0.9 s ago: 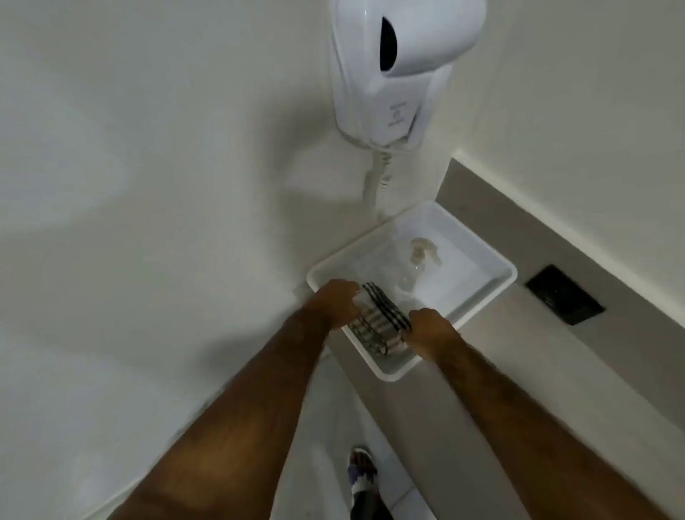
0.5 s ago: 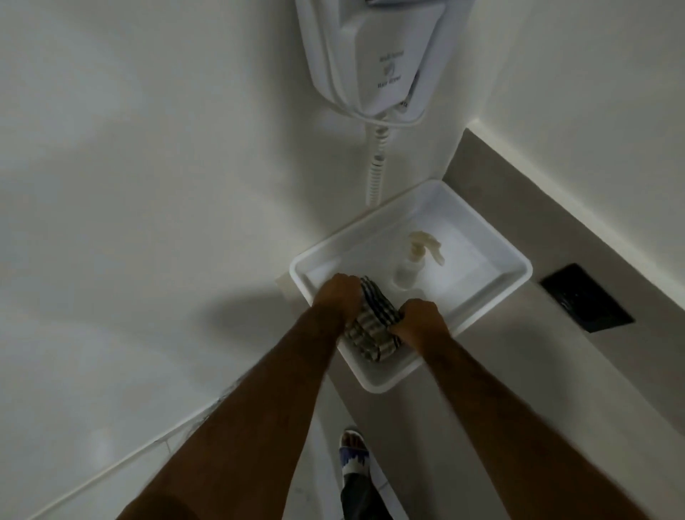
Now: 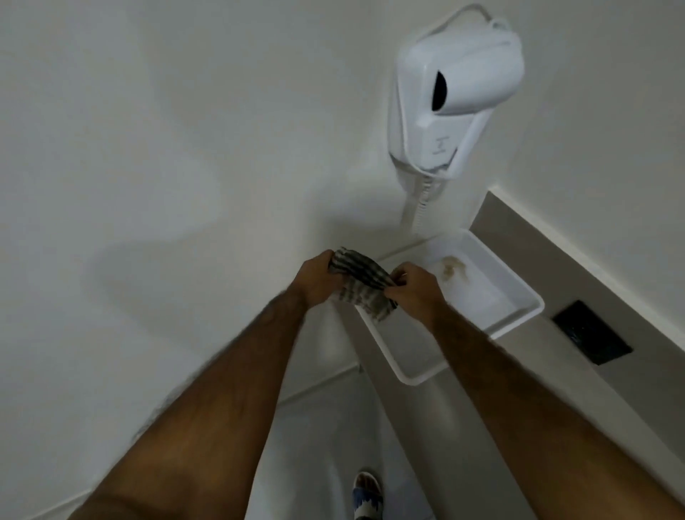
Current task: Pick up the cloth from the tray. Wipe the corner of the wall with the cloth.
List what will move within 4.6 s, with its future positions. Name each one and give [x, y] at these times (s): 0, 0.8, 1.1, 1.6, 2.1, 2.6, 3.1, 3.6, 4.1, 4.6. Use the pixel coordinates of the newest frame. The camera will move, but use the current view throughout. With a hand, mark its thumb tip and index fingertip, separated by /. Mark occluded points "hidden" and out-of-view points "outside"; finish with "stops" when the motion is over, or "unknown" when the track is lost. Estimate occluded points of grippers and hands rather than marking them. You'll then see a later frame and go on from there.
plaid cloth: [364, 283] outside [0, 448] [163, 459] [186, 461] [210, 443] [231, 436] [252, 423] [251, 426] [212, 441]
left hand: [346, 278]/[339, 272] outside outside [164, 465]/[161, 458] [190, 467]/[182, 464] [210, 449]/[204, 442] [229, 442]/[220, 435] [253, 423]/[249, 420] [247, 424]/[249, 419] [210, 444]/[209, 438]
right hand: [389, 297]/[393, 287] [15, 381]/[22, 354] [45, 427]/[55, 412] [176, 445]/[180, 434] [197, 415]/[182, 416] [194, 419]/[183, 415] [211, 412]/[196, 414] [220, 408]/[204, 412] stops

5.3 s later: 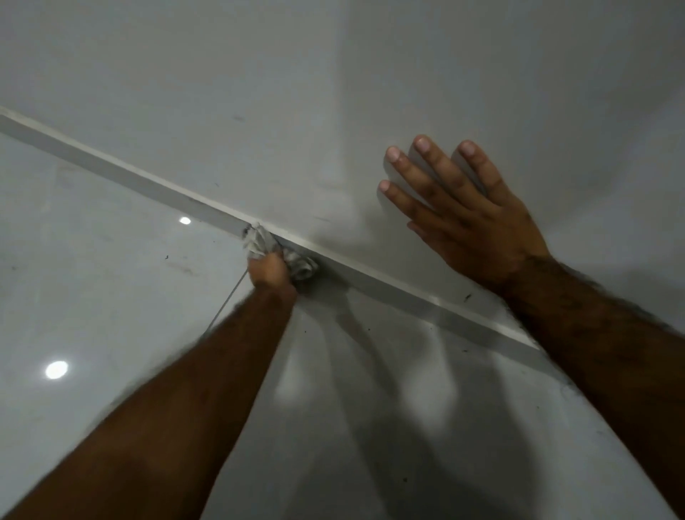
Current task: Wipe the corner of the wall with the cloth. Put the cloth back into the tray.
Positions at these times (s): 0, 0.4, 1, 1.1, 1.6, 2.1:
plaid cloth: [278, 252] [342, 294] [364, 2] outside hidden hidden
left hand: [280, 248]/[279, 243] [343, 286]/[342, 280] outside outside unknown
right hand: [424, 204]/[402, 164] [423, 207]/[391, 172] [409, 41]/[442, 14] outside unknown

